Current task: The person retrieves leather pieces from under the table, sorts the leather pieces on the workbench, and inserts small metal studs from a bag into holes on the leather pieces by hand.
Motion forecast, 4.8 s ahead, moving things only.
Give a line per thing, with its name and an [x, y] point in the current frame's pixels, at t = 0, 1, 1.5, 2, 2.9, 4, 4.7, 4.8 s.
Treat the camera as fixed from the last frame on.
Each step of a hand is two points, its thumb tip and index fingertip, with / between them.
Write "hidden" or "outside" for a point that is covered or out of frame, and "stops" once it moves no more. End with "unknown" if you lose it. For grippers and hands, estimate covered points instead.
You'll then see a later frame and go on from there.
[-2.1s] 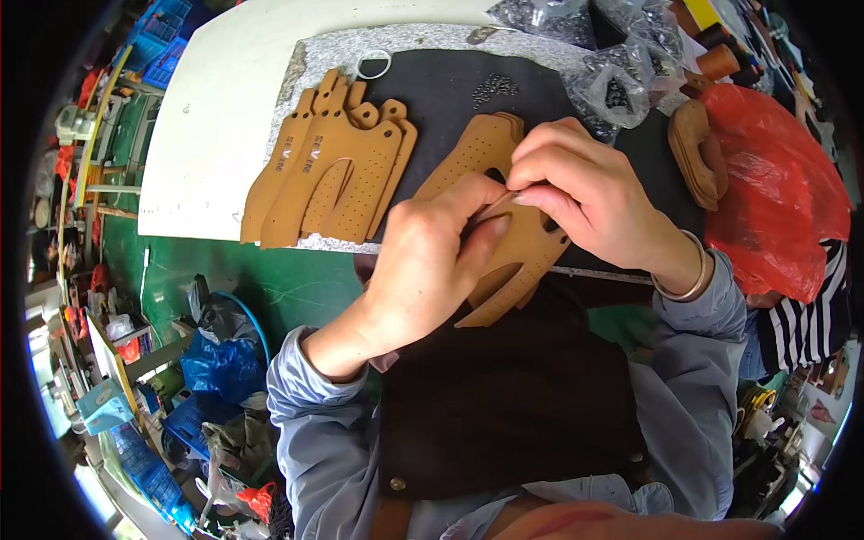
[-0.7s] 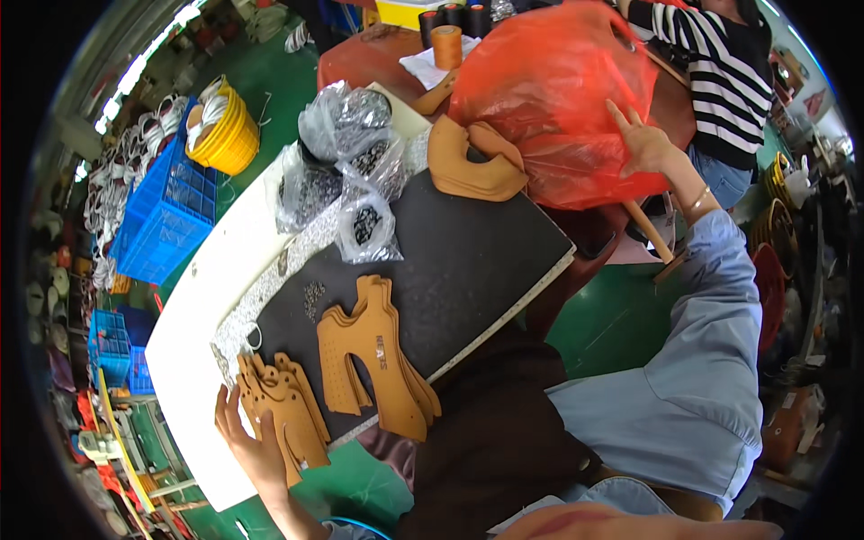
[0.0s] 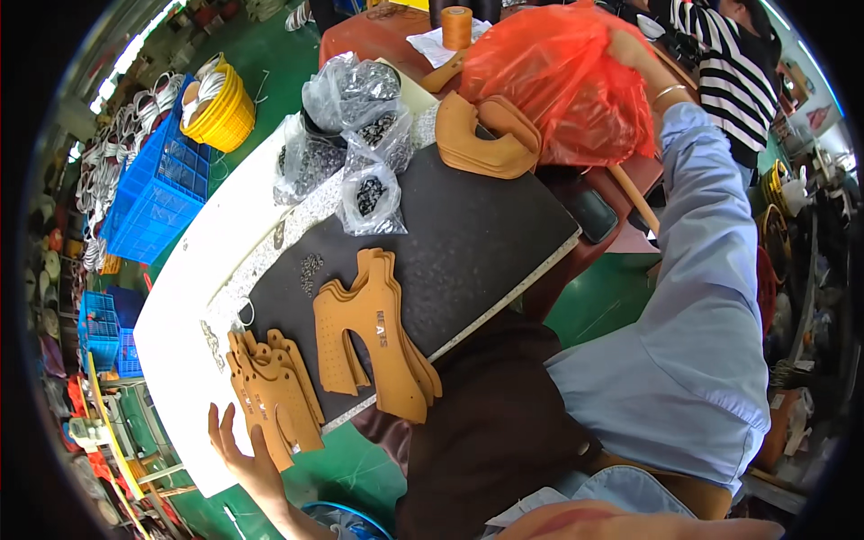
red plastic bag: [560, 88] outside [213, 170] [153, 329] [153, 329] [153, 329] [153, 329] hidden
left hand: [250, 430]/[230, 408] [251, 463]/[236, 451] [280, 496]/[268, 487] [291, 490]/[282, 478] [367, 434]/[363, 443] [358, 446]/[353, 449] [413, 324]/[407, 309] [412, 308]/[406, 295]
right hand: [605, 50]/[606, 43] outside unknown

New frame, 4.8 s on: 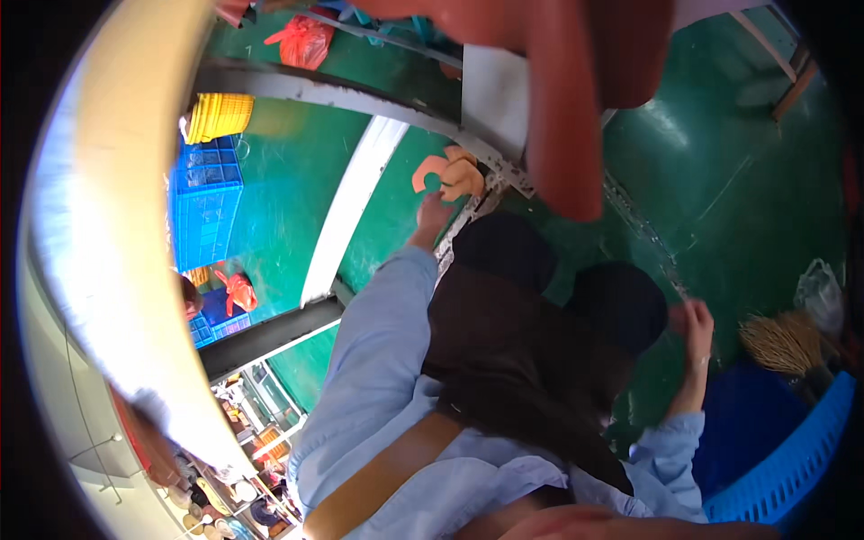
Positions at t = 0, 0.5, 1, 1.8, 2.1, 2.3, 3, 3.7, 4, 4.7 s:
bunch of curved tan leather pieces: [452, 174] [452, 174] [452, 174] [452, 174] [452, 174] [466, 171] [453, 180] [472, 184] [450, 182] [568, 305]
left hand: [454, 206]/[443, 189] [476, 98]/[475, 91] [473, 70]/[463, 71] [464, 78]/[463, 75] [470, 183]/[469, 177] [475, 180]/[473, 162] [433, 179]/[421, 167] [465, 196]/[451, 184] [439, 185]/[431, 177] [495, 288]/[494, 256]
right hand: [686, 300]/[681, 302] [667, 189]/[663, 189] [694, 291]/[690, 292] [660, 257]/[658, 255] [635, 248]/[635, 247] [630, 247]/[630, 246] [630, 242]/[631, 242] [640, 247]/[639, 245] [663, 243]/[661, 240] [620, 272]/[590, 294]

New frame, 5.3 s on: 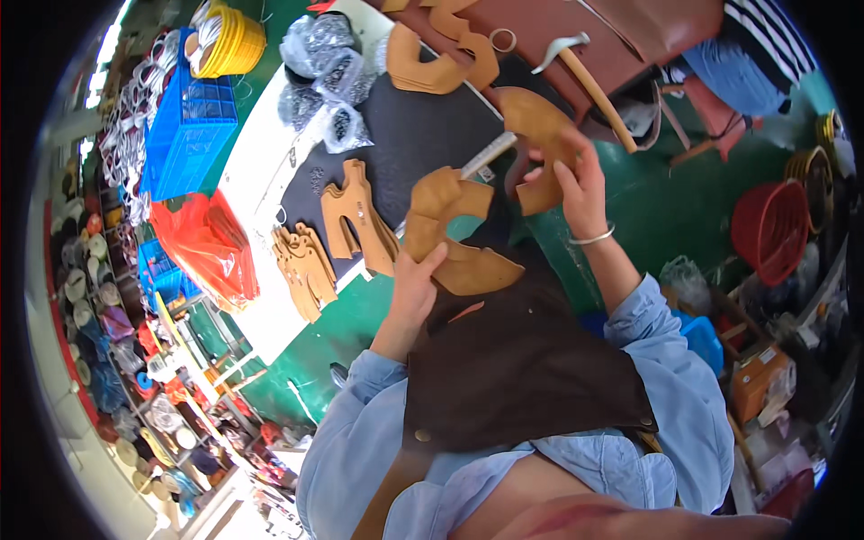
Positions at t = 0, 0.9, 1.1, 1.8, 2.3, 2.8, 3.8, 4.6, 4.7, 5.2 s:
bunch of curved tan leather pieces: [445, 236] [329, 117] [349, 96] [392, 83] [334, 35] [223, 51] [329, 128] [311, 105] [311, 107] [348, 95]
single curved tan leather piece: [479, 61] [479, 61] [488, 62] [492, 102] [484, 57] [466, 129] [492, 82] [491, 121] [498, 151] [499, 98]
left hand: [449, 248]/[439, 221] [382, 200]/[380, 185] [389, 194]/[387, 180] [417, 183]/[410, 176] [416, 143]/[407, 123] [378, 144]/[349, 137] [422, 175]/[379, 166] [392, 140]/[391, 129] [422, 130]/[419, 116] [397, 165]/[389, 164]
right hand: [555, 164]/[551, 142] [499, 32]/[496, 31] [496, 24]/[492, 20] [487, 67]/[473, 67] [485, 55]/[489, 46] [419, 122]/[431, 128] [470, 86]/[462, 90] [442, 103]/[427, 111] [436, 134]/[426, 148] [483, 83]/[468, 87]

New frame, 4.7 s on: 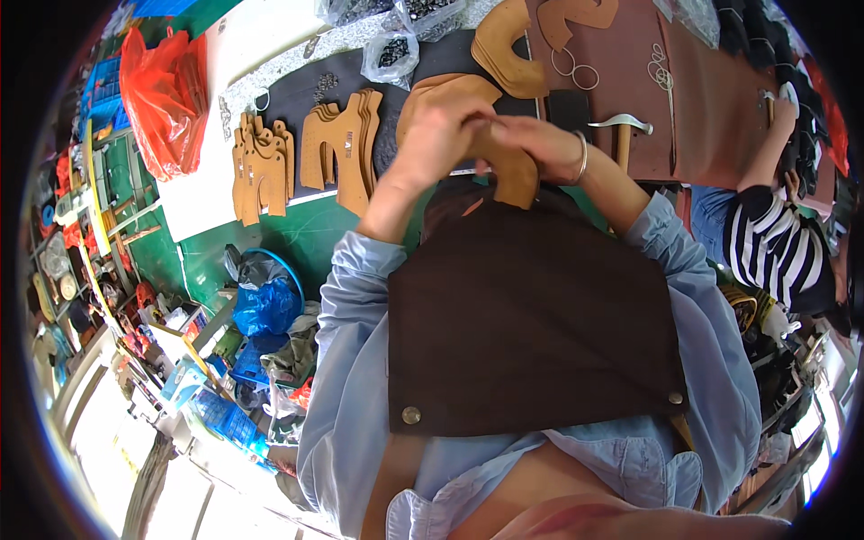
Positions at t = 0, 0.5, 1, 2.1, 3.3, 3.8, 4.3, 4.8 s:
bunch of curved tan leather pieces: [462, 108] [476, 100] [480, 127] [516, 111] [504, 107] [501, 104] [475, 110] [438, 130]
single curved tan leather piece: [513, 162] [544, 114] hidden hidden hidden hidden hidden hidden
left hand: [480, 125]/[487, 111] [418, 119]/[409, 111] [461, 122]/[461, 111] [422, 120]/[401, 105] [528, 145]/[494, 117] [522, 142]/[493, 119] [506, 154]/[474, 121] [460, 156]/[436, 131]
right hand: [492, 140]/[471, 141] [556, 119]/[540, 109] [502, 161]/[489, 149] [527, 136]/[523, 116] [512, 158]/[523, 109] [508, 156]/[518, 108] [484, 166]/[490, 114] [592, 63]/[590, 61]

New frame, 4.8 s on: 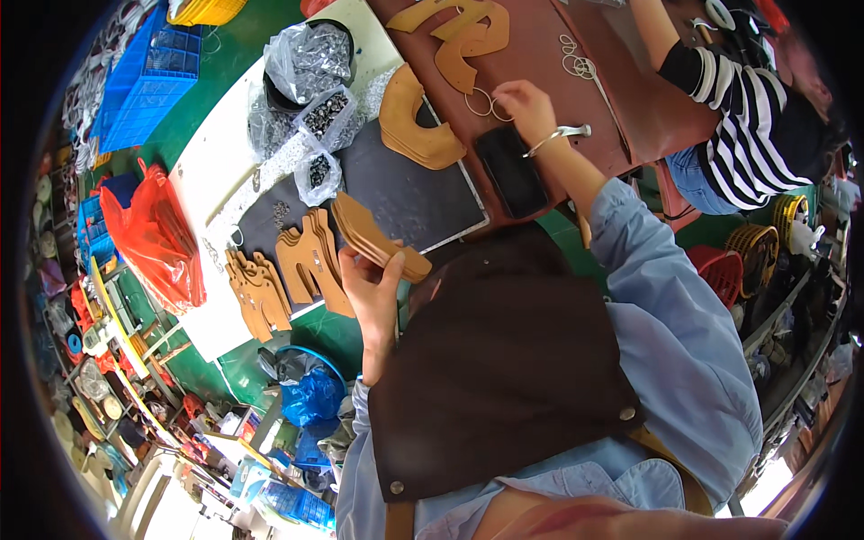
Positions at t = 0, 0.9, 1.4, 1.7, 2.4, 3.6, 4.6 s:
bunch of curved tan leather pieces: [373, 239] [365, 244] [384, 199] [385, 200] [373, 202] [372, 199] [386, 194]
stack of curved tan leather pieces: [409, 128] [409, 128] [398, 114] [407, 113] [436, 150] [393, 102] [398, 115]
left hand: [399, 254]/[371, 241] [389, 263]/[363, 246] [416, 230]/[387, 217] [417, 231]/[389, 219] [474, 210]/[421, 165] [396, 231]/[370, 215] [432, 254]/[382, 225]
right hand: [499, 94]/[498, 91] [469, 61]/[472, 50] [408, 166]/[409, 141] [429, 147]/[428, 134] [462, 209]/[479, 189] [416, 164]/[410, 143] [414, 235]/[407, 177]

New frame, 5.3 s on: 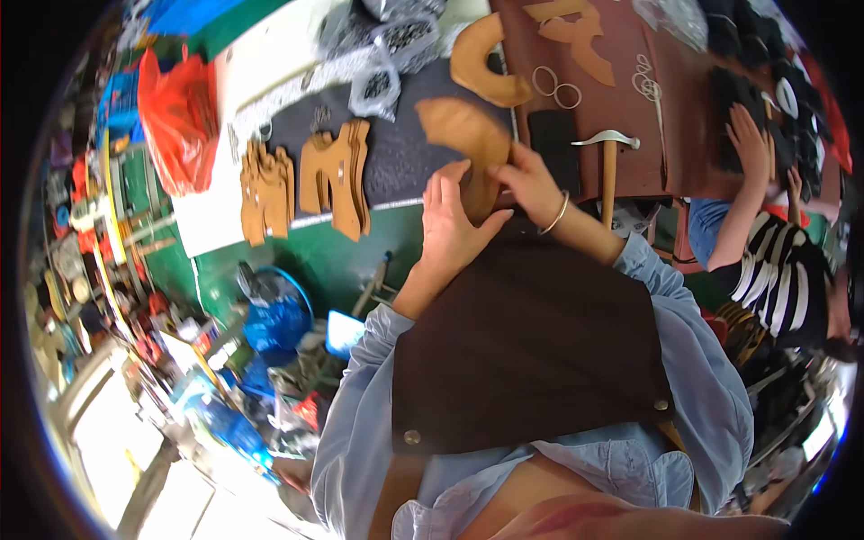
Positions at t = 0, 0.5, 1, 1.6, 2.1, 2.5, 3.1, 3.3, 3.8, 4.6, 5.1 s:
bunch of curved tan leather pieces: [473, 139] [475, 109] [522, 99] [475, 134] [472, 134] [477, 134] [481, 131] [465, 125] [466, 120] [492, 68] [479, 76]
stool with blue seat: [346, 332] [346, 332] [359, 330] [375, 273] hidden hidden hidden hidden hidden hidden hidden
left hand: [496, 206]/[463, 167] [405, 318]/[403, 316] [399, 323]/[396, 321] [390, 288]/[385, 279] [381, 272]/[378, 262] [380, 265]/[377, 253] [381, 263]/[378, 250] [368, 251]/[364, 237] [348, 242]/[345, 238] [324, 173]/[324, 153] [332, 158]/[330, 134]
right hand: [490, 168]/[482, 149] [502, 116]/[502, 106] [563, 124]/[559, 102] [495, 152]/[513, 131] [492, 151]/[510, 129] [494, 150]/[511, 130] [502, 155]/[522, 131] [488, 143]/[504, 119] [490, 127]/[495, 98] [518, 65]/[521, 47] [495, 73]/[501, 54]

